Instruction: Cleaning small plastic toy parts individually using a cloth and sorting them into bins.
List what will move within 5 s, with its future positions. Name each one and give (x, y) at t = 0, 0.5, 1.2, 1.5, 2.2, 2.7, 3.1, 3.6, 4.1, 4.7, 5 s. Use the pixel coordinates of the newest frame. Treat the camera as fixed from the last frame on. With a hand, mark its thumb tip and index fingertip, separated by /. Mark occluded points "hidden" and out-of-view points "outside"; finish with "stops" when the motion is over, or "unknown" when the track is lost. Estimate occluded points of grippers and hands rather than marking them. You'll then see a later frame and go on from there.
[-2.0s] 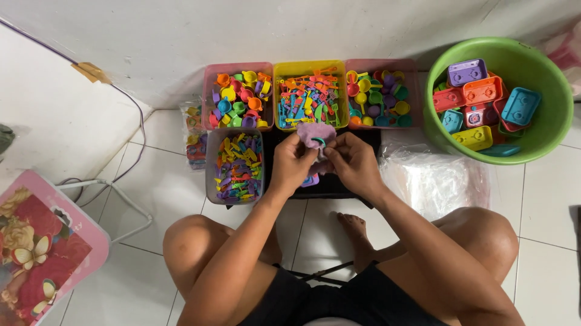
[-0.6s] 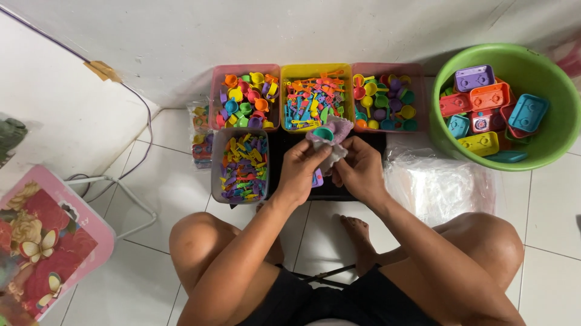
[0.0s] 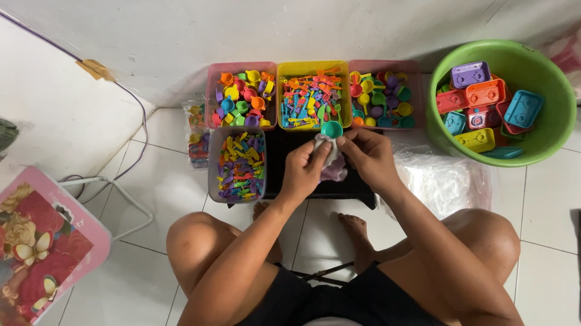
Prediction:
purple and white cloth: (330, 160) (341, 151) (326, 141) (326, 161) (330, 156) (323, 150) (322, 153) (322, 159) (321, 146) (314, 141) (322, 146)
teal toy pan: (331, 130) (354, 122) (327, 140) (322, 141) (320, 139) (318, 137) hidden hidden hidden (314, 129) (316, 127)
left hand: (333, 139)/(327, 164) (335, 151)/(337, 165) (318, 149)/(325, 133) (315, 148)/(323, 145) (323, 149)/(327, 139) (321, 146)/(321, 129) (314, 141)/(321, 137) (322, 142)/(326, 141) (315, 139)/(320, 123) (311, 135)/(311, 125) (323, 139)/(322, 130)
right hand: (338, 139)/(339, 147) (355, 127)/(351, 135) (337, 144)/(332, 139) (337, 145)/(332, 144) (338, 152)/(336, 152) (330, 141)/(327, 139) (333, 142)/(331, 142) (336, 139)/(333, 139) (336, 143)/(330, 145) (329, 146)/(328, 146) (329, 150)/(328, 152)

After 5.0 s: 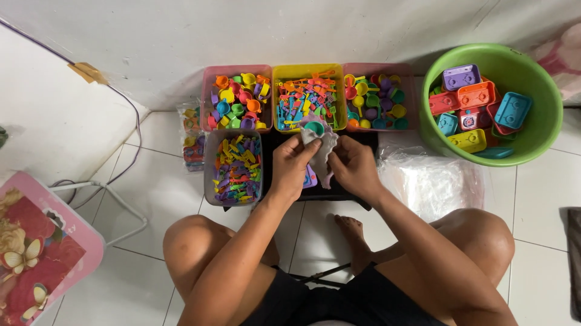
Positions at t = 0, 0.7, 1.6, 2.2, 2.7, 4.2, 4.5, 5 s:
purple and white cloth: (320, 148) (324, 158) (287, 124) (283, 131) (255, 129) (205, 106) (205, 108) (256, 120)
teal toy pan: (314, 129) (356, 125) (338, 156) (336, 160) stops
left hand: (321, 141)/(320, 133) (321, 139)/(323, 158) (270, 115)/(282, 94) (239, 123)/(272, 117) (232, 118)/(233, 106) (171, 98)/(174, 94) (172, 98)/(181, 92) (230, 101)/(242, 98)
right hand: (327, 152)/(326, 154) (363, 123)/(362, 125) (305, 153)/(316, 138) (271, 183)/(265, 173) (411, 111)/(394, 113) (301, 116)/(301, 109) (302, 114)/(304, 111) (326, 100)/(330, 94)

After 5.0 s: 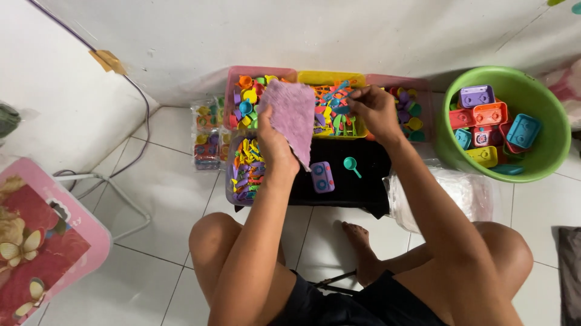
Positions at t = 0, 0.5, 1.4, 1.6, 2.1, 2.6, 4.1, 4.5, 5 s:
purple and white cloth: (290, 118) (339, 147) (350, 151) (349, 151) (359, 161) (358, 161) (347, 165) (349, 166) (352, 166)
blue toy utensil set: (338, 98) (357, 140) (362, 149) (368, 155) (375, 156) (375, 149) (369, 147) (371, 149) (361, 143)
left hand: (271, 96)/(276, 94) (330, 129)/(331, 135) (339, 145)/(339, 143) (356, 152)/(357, 153) (359, 155)/(353, 169) (354, 147)/(350, 162) (351, 152)/(352, 152) (354, 152)/(353, 149) (358, 158)/(357, 157)
right hand: (350, 103)/(354, 97) (368, 142)/(366, 130) (367, 141)/(370, 136) (365, 145)/(369, 142) (375, 139)/(376, 140) (379, 132)/(380, 133) (373, 143)/(379, 132) (375, 145)/(382, 140) (371, 147)/(388, 156)

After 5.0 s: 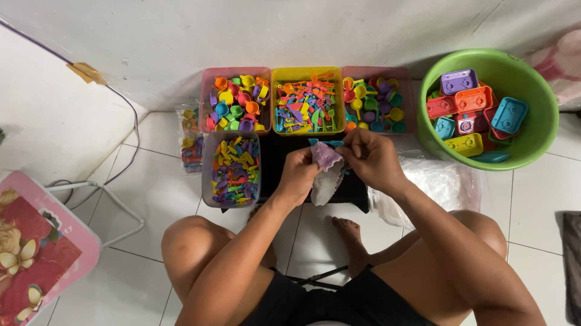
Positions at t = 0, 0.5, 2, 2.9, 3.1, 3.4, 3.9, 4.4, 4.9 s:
purple and white cloth: (327, 169) (319, 163) (317, 161) (305, 136) (320, 148) (313, 149) (321, 161) (318, 159) (324, 156)
blue toy utensil set: (332, 146) (339, 143) (328, 131) (347, 124) (333, 130) (327, 128) (338, 142) (336, 151) (337, 152)
left hand: (332, 161)/(331, 160) (329, 152)/(323, 153) (317, 141)/(306, 166) (291, 131)/(301, 125) (309, 137)/(323, 133) (291, 132)/(318, 125) (301, 134)/(325, 132) (299, 133)/(321, 132) (317, 150)/(315, 154)
right hand: (343, 149)/(360, 158) (341, 146)/(361, 156) (336, 157)/(341, 146) (361, 129)/(364, 130) (349, 137)/(344, 141) (326, 148)/(325, 146) (331, 143)/(343, 124) (340, 142)/(349, 128) (344, 142)/(352, 129)

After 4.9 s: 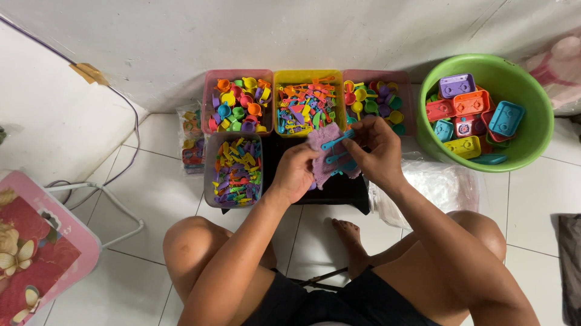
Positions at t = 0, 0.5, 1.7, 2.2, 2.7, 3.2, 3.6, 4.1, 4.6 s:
purple and white cloth: (325, 156) (326, 155) (320, 161) (323, 159) (317, 152) (321, 162) (320, 166) (320, 170) (320, 159)
blue toy utensil set: (339, 151) (343, 154) (339, 150) (342, 156) (336, 155) (337, 144) (338, 148) (337, 149) (336, 138)
left hand: (318, 150)/(317, 154) (328, 145)/(330, 137) (316, 139)/(322, 142) (334, 153)/(326, 152) (330, 142)/(321, 144) (329, 154)/(329, 146) (334, 157)/(328, 150) (331, 153)/(329, 161) (316, 145)/(323, 146)
right hand: (345, 141)/(353, 128) (347, 141)/(355, 129) (345, 145)/(346, 129) (338, 151)/(340, 135) (338, 154)/(339, 138) (344, 147)/(344, 137) (340, 152)/(339, 141) (342, 149)/(341, 140) (333, 154)/(334, 132)

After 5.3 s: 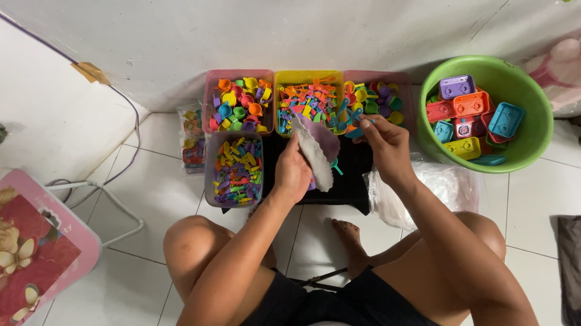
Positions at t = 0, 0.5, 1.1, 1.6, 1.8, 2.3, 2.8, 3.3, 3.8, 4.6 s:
purple and white cloth: (316, 150) (322, 154) (316, 149) (303, 137) (306, 135) (318, 144) (320, 156) (330, 166) (336, 191) (329, 184)
blue toy utensil set: (350, 122) (336, 132) (328, 131) (326, 132) (328, 132) (336, 129) (333, 134) (341, 139) (352, 159) hidden
left hand: (295, 132)/(314, 128) (335, 150)/(329, 137) (287, 129)/(314, 121) (289, 133)/(298, 125) (281, 124)/(297, 109) (321, 150)/(324, 137) (333, 148)/(327, 144) (347, 158)/(333, 170) (349, 178)/(325, 196) (337, 174)/(329, 184)
right hand: (363, 122)/(354, 123) (338, 140)/(340, 133) (339, 139)/(343, 129) (342, 140)/(343, 131) (343, 139)/(345, 131) (341, 139)/(344, 132) (335, 145)/(337, 136) (345, 138)/(343, 136) (347, 172)/(348, 172) (345, 164)/(339, 163)

